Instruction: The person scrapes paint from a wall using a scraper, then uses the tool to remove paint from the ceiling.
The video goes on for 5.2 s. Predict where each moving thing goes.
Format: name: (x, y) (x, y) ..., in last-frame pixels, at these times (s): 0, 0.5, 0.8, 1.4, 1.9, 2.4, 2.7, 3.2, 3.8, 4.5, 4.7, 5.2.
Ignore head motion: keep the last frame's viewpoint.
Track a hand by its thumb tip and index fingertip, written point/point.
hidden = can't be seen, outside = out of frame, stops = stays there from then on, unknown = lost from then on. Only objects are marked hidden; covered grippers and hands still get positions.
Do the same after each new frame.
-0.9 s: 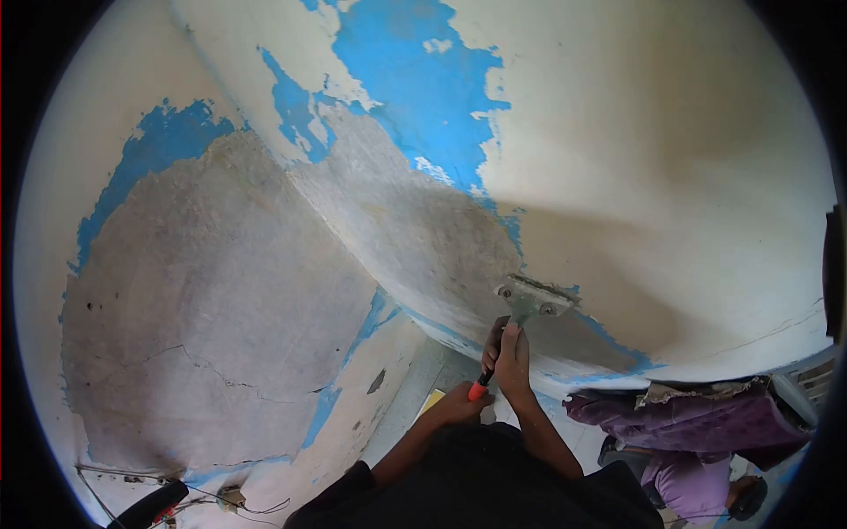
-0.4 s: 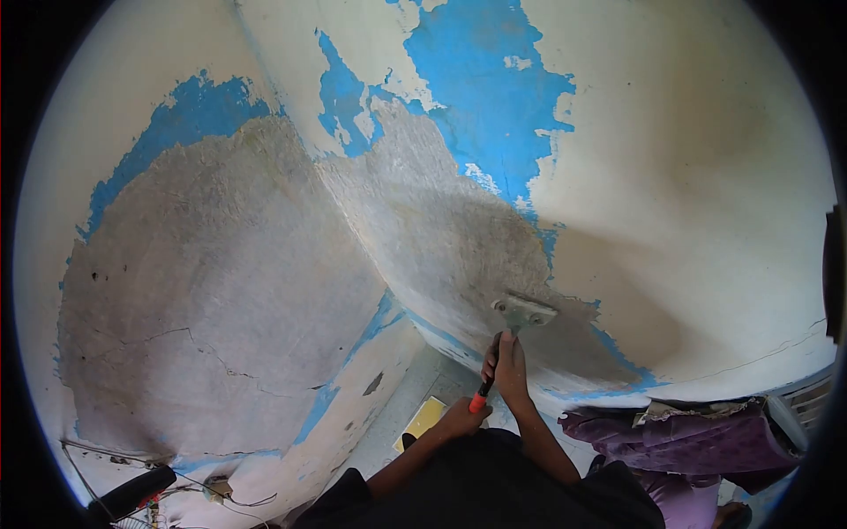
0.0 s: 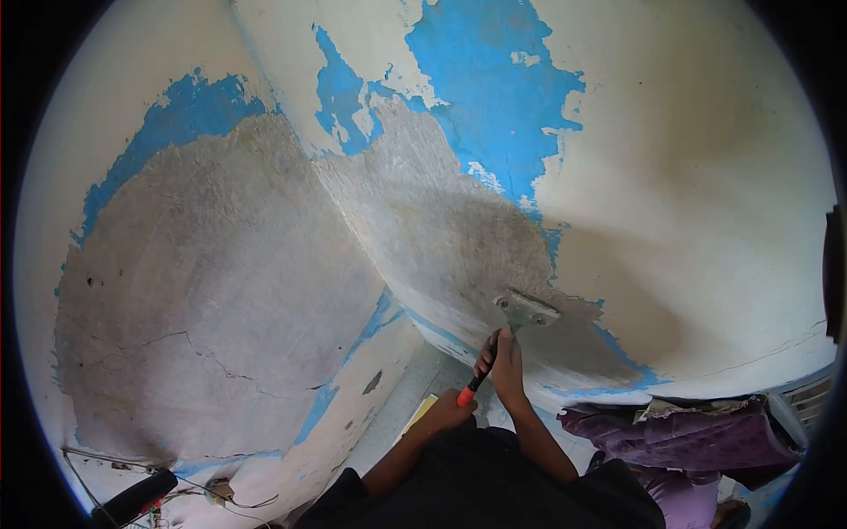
paint scraper with red and black handle: (513, 327) (523, 322) (520, 325) (523, 323) (520, 325) (508, 303) (496, 295) (475, 268) (470, 254) (478, 262) (477, 267) (474, 272)
left hand: (475, 404)/(464, 412) (478, 400)/(465, 408) (477, 403)/(466, 410) (477, 405)/(466, 414) (477, 405)/(464, 414) (483, 393)/(472, 405) (458, 383)/(469, 387) (433, 359)/(450, 360) (408, 362)/(440, 366) (402, 360)/(425, 348) (400, 360)/(423, 350) (403, 367)/(427, 359)
right hand: (510, 328)/(495, 346) (518, 326)/(501, 345) (516, 324)/(500, 341) (520, 326)/(503, 347) (517, 325)/(501, 347) (502, 309)/(492, 334) (486, 300)/(480, 327) (468, 271)/(453, 288) (468, 248)/(442, 269) (482, 253)/(448, 274) (479, 265)/(446, 284) (478, 267)/(449, 289)

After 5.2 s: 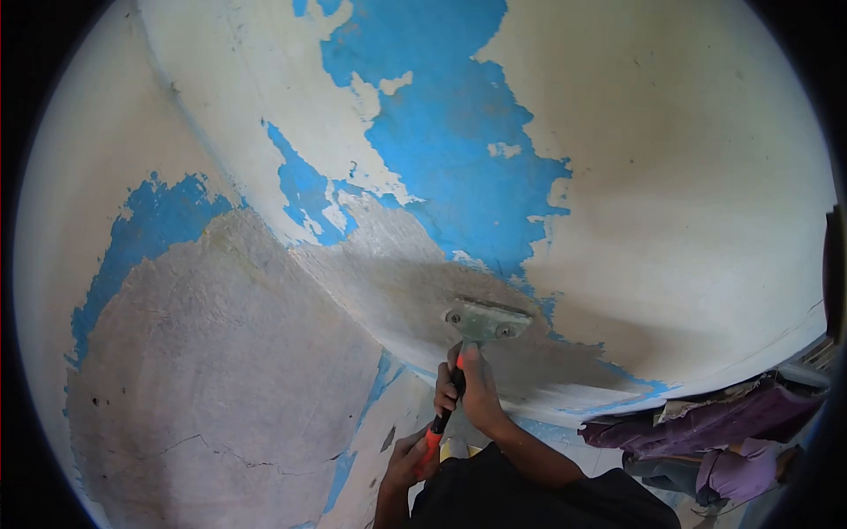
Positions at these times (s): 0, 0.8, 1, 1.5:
left hand: (422, 440)/(442, 425) (412, 428)/(428, 412) (412, 425)/(430, 407) (397, 431)/(413, 413)

